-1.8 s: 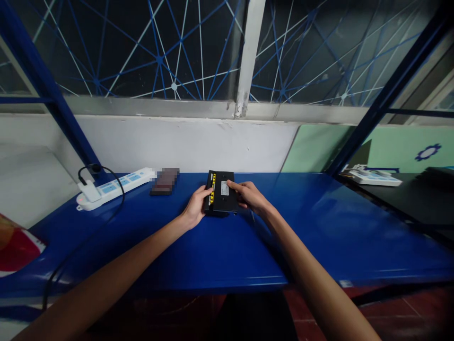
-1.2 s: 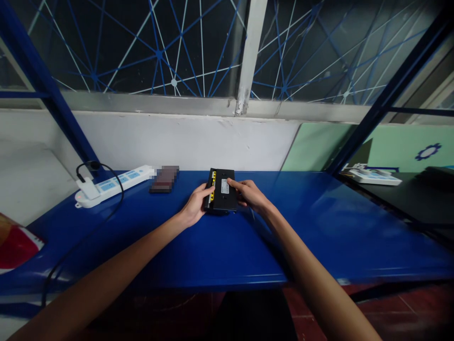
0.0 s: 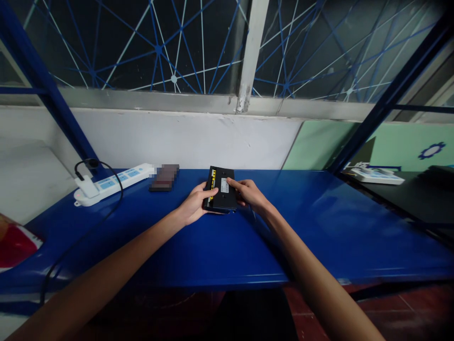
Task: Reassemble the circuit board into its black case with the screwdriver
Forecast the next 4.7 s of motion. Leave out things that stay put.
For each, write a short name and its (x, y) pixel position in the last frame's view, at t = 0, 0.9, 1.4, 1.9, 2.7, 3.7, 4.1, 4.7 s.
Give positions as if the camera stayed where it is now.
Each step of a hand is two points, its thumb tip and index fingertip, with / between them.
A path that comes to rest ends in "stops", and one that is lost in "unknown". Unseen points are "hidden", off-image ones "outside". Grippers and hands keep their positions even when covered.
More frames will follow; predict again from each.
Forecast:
black case with white label: (221, 189) (220, 189) (221, 187) (221, 185) (220, 185) (213, 185) (217, 188) (197, 187)
left hand: (220, 190)/(222, 182) (219, 187)/(221, 183) (217, 185)/(220, 179) (217, 184)/(220, 177) (217, 184)/(218, 176) (211, 185)/(218, 182) (220, 193)/(221, 178) (207, 197)/(205, 175)
right hand: (227, 178)/(239, 191) (227, 178)/(237, 194) (227, 177)/(238, 191) (227, 176)/(237, 190) (226, 176)/(238, 190) (225, 175)/(231, 191) (223, 178)/(225, 185) (245, 179)/(256, 180)

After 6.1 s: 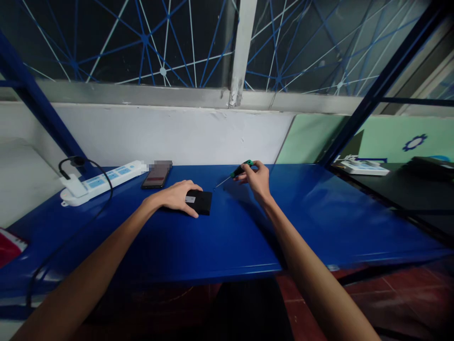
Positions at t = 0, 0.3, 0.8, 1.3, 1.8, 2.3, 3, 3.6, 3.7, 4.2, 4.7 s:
black case with white label: (190, 201) (189, 201) (188, 200) (188, 201) (187, 202) (187, 201) (190, 201) (191, 195) (189, 190) stops
green and black screwdriver: (236, 173) (236, 173) (231, 172) (231, 172) (231, 172) (231, 171) (242, 166) (249, 161) (250, 159) (238, 160) (237, 162)
left hand: (198, 216)/(203, 193) (206, 199)/(205, 189) (210, 190)/(209, 190) (208, 187)/(208, 188) (208, 186)/(209, 188) (208, 184)/(208, 185) (204, 214)/(214, 183) (208, 204)/(215, 177) (205, 196)/(211, 170) (203, 192)/(206, 164) (204, 193)/(207, 164)
right hand: (242, 166)/(246, 166) (243, 165)/(247, 166) (240, 163)/(243, 164) (241, 162)/(244, 164) (243, 161)/(245, 163) (244, 161)/(246, 163) (256, 155)/(260, 159) (264, 149)/(268, 156) (265, 147)/(268, 155) (254, 149)/(257, 154) (253, 151)/(255, 154)

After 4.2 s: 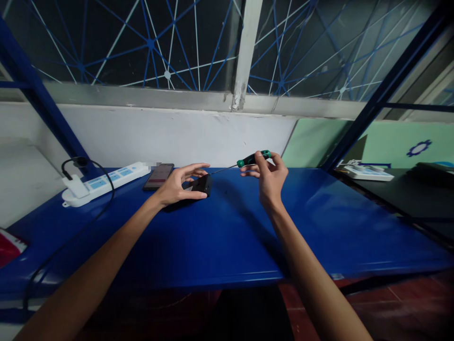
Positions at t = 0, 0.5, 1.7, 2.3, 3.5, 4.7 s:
black case with white label: (190, 191) (190, 191) (192, 195) (189, 199) (186, 202) (187, 202)
green and black screwdriver: (241, 164) (240, 165) (240, 174) (237, 182) (236, 188) (236, 188)
left hand: (205, 195)/(208, 167) (206, 196)/(210, 167) (210, 202)/(214, 174) (210, 209)/(215, 181) (209, 213)/(216, 187) (211, 212)/(218, 186)
right hand: (258, 153)/(260, 157) (256, 154)/(258, 158) (247, 164)/(253, 162) (242, 170)/(248, 178) (240, 183)/(247, 187) (240, 179)/(249, 188)

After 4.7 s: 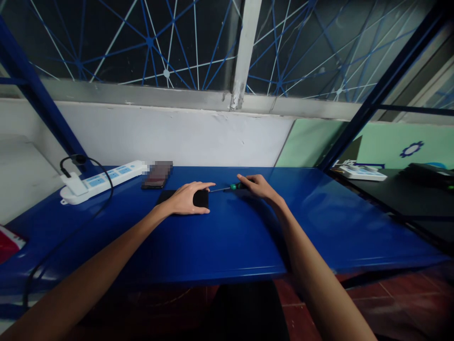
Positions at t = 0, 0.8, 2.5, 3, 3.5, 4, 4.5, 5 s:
green and black screwdriver: (234, 187) (234, 186) (246, 179) (244, 176) (236, 178) (236, 178) (237, 176) (244, 171)
left hand: (209, 210)/(216, 184) (209, 210)/(217, 184) (212, 212)/(219, 185) (215, 198)/(215, 185) (212, 193)/(213, 193) (212, 193)/(212, 193) (211, 205)/(212, 182) (207, 202)/(211, 177)
right hand: (238, 177)/(247, 187) (237, 178)/(246, 186) (253, 167)/(256, 175) (249, 163)/(256, 171) (240, 165)/(248, 174) (239, 164)/(246, 172) (241, 164)/(248, 171) (252, 158)/(257, 168)

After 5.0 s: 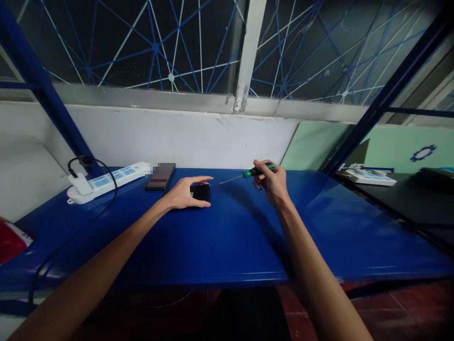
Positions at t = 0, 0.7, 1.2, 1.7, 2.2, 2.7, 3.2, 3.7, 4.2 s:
green and black screwdriver: (247, 174) (239, 178) (238, 178) (240, 178) (238, 178) (240, 196) stops
left hand: (209, 204)/(213, 179) (208, 197)/(212, 174) (209, 197)/(212, 175) (210, 195)/(211, 174) (212, 194)/(212, 175) (213, 208)/(214, 188) stops
right hand: (255, 162)/(260, 171) (246, 164)/(251, 172) (249, 165)/(250, 172) (252, 173)/(252, 169) (250, 168)/(251, 167) (245, 178)/(251, 194) (242, 189)/(253, 200) (243, 190)/(249, 197) (243, 191)/(250, 197)

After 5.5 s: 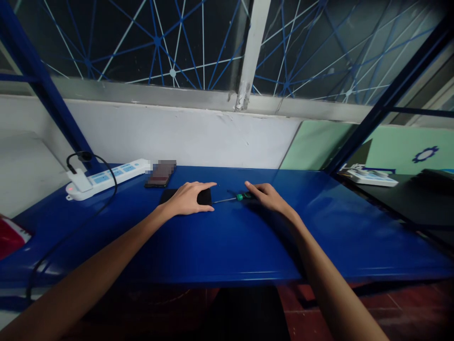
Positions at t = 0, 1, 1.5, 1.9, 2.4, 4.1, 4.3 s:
black case with white label: (188, 199) (187, 199) (187, 199) (187, 199) (188, 200) (185, 208) (188, 210)
green and black screwdriver: (240, 197) (240, 197) (240, 198) (240, 198) (241, 197) (253, 188) (252, 188)
left hand: (214, 209)/(217, 183) (214, 210)/(217, 186) (214, 210)/(218, 186) (214, 210)/(218, 186) (214, 209)/(217, 187) (197, 208)/(195, 184) (201, 197)/(195, 185)
right hand: (246, 184)/(257, 197) (243, 196)/(249, 194) (245, 199)/(251, 197) (243, 194)/(249, 195) (243, 196)/(252, 196) (255, 184)/(262, 187) (255, 184)/(262, 187)

